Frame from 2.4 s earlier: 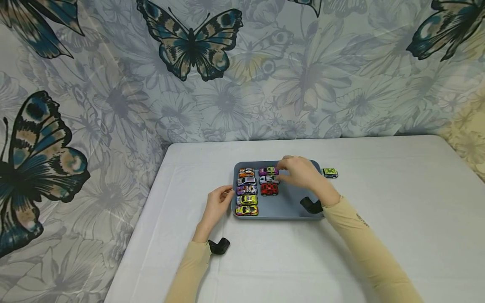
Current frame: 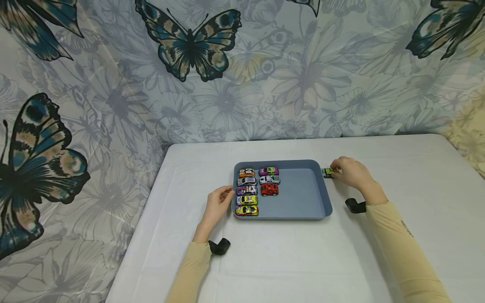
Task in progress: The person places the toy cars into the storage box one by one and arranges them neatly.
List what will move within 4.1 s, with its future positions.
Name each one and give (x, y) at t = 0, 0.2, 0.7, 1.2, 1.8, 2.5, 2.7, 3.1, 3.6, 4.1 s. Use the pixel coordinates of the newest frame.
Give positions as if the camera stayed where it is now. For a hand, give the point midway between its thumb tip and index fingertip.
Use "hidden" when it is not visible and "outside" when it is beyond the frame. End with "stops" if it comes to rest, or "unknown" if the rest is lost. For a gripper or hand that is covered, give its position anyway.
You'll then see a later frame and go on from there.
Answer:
green and white toy car: (330, 173) (330, 172) (333, 165) (321, 165) (296, 181) (278, 195) (276, 197) (274, 200) stops
right hand: (339, 172) (341, 172) (346, 166) (334, 167) (307, 183) (288, 197) (286, 199) (284, 202) stops

